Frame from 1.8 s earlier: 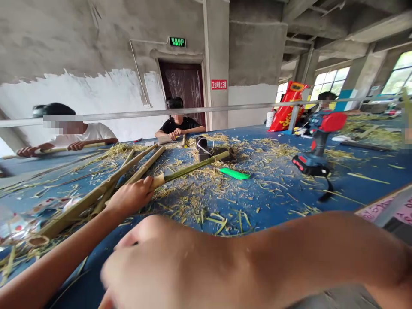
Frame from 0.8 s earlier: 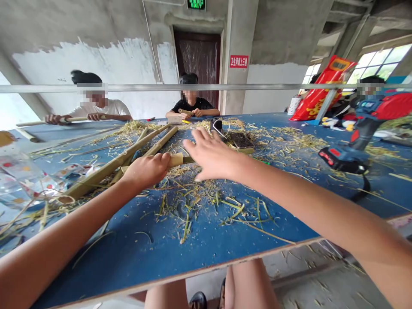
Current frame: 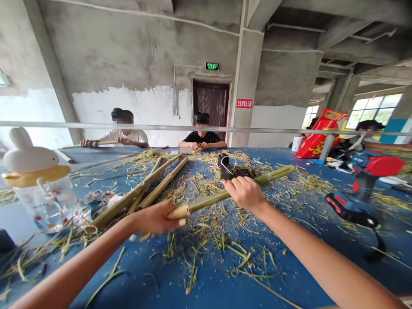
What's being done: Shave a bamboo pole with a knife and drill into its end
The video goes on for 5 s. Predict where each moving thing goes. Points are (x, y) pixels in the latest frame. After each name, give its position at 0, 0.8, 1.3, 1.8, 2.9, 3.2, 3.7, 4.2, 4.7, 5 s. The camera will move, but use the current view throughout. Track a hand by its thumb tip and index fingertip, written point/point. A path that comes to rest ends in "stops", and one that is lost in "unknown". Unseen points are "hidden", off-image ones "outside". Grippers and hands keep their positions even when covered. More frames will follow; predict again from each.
green bamboo pole: (222, 196) (218, 190) (207, 200) (205, 197) (212, 193) (220, 190) (223, 185) (215, 186) (209, 187) (201, 190)
sandpaper sheet: (178, 212) (178, 201) (174, 202) (169, 194) (173, 196) (176, 211) (164, 184) (169, 189) (169, 182) (169, 183)
left hand: (184, 219)/(176, 223) (182, 208)/(173, 212) (169, 204)/(167, 205) (161, 195)/(161, 191) (167, 201)/(168, 197) (178, 218)/(171, 217) (170, 194)/(164, 177) (175, 193)/(174, 173) (169, 192)/(175, 176) (169, 193)/(177, 177)
right hand: (226, 185)/(231, 188) (230, 183)/(228, 184) (229, 202)/(230, 201) (226, 205)/(228, 202) (231, 194)/(230, 192) (241, 175)/(240, 176) (255, 180)/(253, 176) (235, 188)/(235, 185) (226, 194)/(230, 196) (224, 201)/(229, 203)

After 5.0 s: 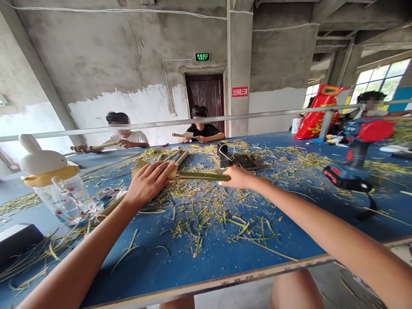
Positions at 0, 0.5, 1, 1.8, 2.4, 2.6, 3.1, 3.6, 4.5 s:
green bamboo pole: (200, 176) (174, 157) (166, 141) (216, 161) (205, 142) (210, 143) (201, 141) (206, 149) (219, 135)
sandpaper sheet: (169, 172) (146, 171) (133, 162) (178, 176) (175, 185) (175, 197) (160, 176) (165, 176) (178, 192)
green plastic comb-like tool: (259, 180) (259, 180) (254, 184) (192, 190) stops
left hand: (169, 181)/(175, 166) (149, 174)/(145, 170) (138, 167)/(131, 160) (180, 183)/(176, 177) (190, 191)/(179, 191) (190, 206)/(181, 205) (167, 176)/(162, 179) (167, 181)/(162, 174) (188, 195)/(179, 200)
right hand: (222, 184)/(228, 185) (236, 172)/(244, 161) (249, 185)/(251, 182) (237, 141)/(231, 145) (225, 87)/(237, 107) (234, 78)/(242, 106) (216, 103)/(223, 116) (237, 112)/(240, 118) (242, 80)/(245, 102)

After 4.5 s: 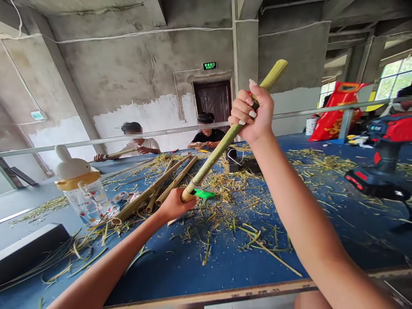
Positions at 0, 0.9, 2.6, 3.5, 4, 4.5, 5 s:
green bamboo pole: (227, 140) (218, 150) (221, 171) (221, 201) (238, 202) (251, 195) (228, 190)
sandpaper sheet: (187, 197) (188, 188) (182, 180) stops
red and blue cordless drill: (386, 156) (386, 156) (386, 156) (386, 156) (386, 156) (382, 144) (357, 143)
left hand: (197, 200)/(188, 204) (195, 193)/(185, 178) (197, 198)/(197, 189) (190, 190)/(190, 183) (201, 205)/(202, 204) (257, 200)/(252, 187) (266, 186)/(258, 187)
right hand: (247, 85)/(251, 106) (229, 115)/(232, 121) (320, 61)/(301, 76) (273, 198)/(276, 197) (378, 155)/outside (365, 150)/(373, 151) (361, 173)/(363, 163)

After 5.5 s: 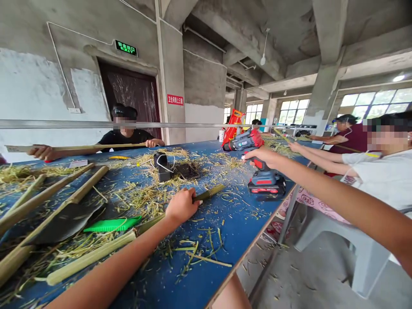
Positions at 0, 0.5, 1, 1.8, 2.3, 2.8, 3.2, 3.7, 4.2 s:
red and blue cordless drill: (256, 160) (265, 179) (251, 177) (246, 180) (244, 175) (243, 177) (244, 176) (241, 168) hidden
right hand: (244, 160)/(244, 158) (249, 182)/(249, 178) (241, 181)/(239, 179) (242, 183)/(240, 181) (241, 177)/(239, 176) (239, 181)/(237, 178) (238, 179)/(236, 179) (233, 175)/(232, 172) unknown

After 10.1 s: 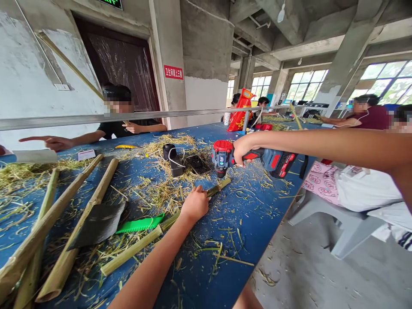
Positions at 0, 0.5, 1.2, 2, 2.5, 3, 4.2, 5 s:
red and blue cordless drill: (248, 156) (248, 156) (248, 156) (251, 163) (253, 166) (256, 162) (266, 173) (261, 173)
left hand: (209, 198)/(206, 200) (209, 198)/(206, 200) (209, 198)/(206, 200) (209, 198)/(206, 200) (210, 198)/(207, 200) (211, 199)/(208, 200) (201, 204)/(204, 199) (202, 205)/(204, 200)

